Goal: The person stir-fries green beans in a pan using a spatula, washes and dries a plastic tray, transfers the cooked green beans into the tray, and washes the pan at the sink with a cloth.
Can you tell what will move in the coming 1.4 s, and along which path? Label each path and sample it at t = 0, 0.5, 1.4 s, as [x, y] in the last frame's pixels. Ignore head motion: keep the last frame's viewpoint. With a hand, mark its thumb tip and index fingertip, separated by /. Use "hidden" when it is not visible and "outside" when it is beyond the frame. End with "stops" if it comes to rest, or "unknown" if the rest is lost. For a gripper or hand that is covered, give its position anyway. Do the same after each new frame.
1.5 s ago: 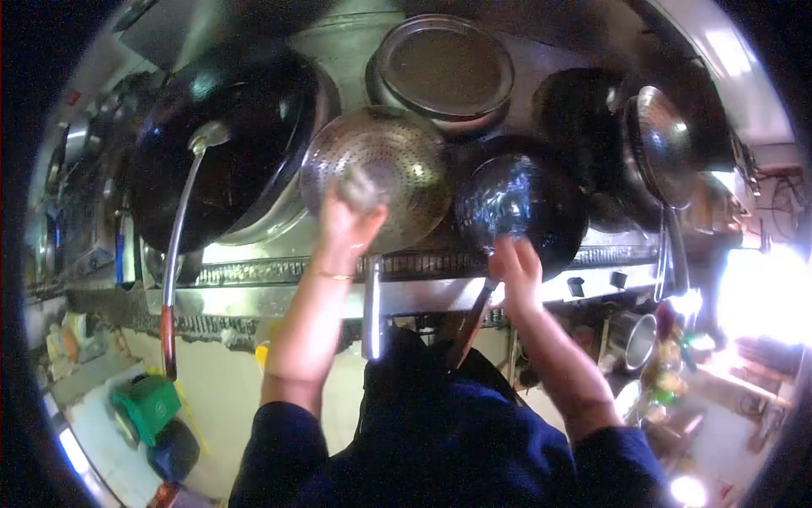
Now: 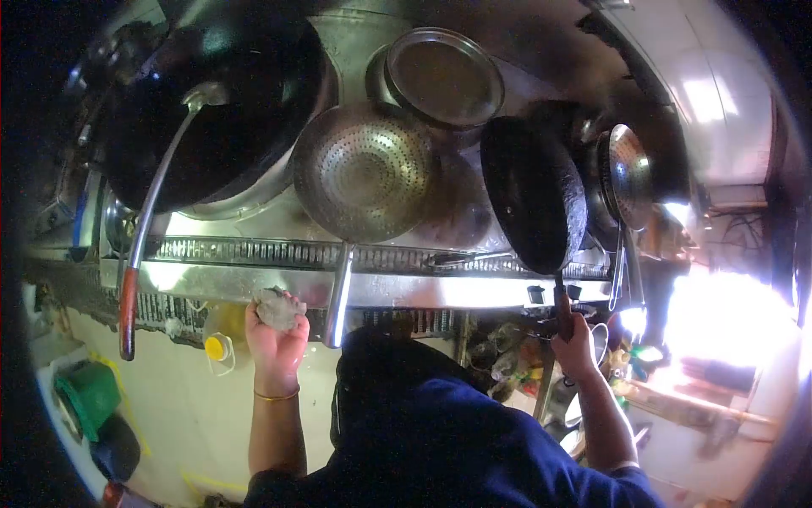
black frying pan with wooden handle: [533, 194] [562, 191] outside
crumpled grey cloth: [279, 309] [291, 381] outside
left hand: [257, 299]/[272, 291] [259, 377]/[280, 368] outside
right hand: [557, 337]/[564, 323] [570, 345]/[574, 335] outside

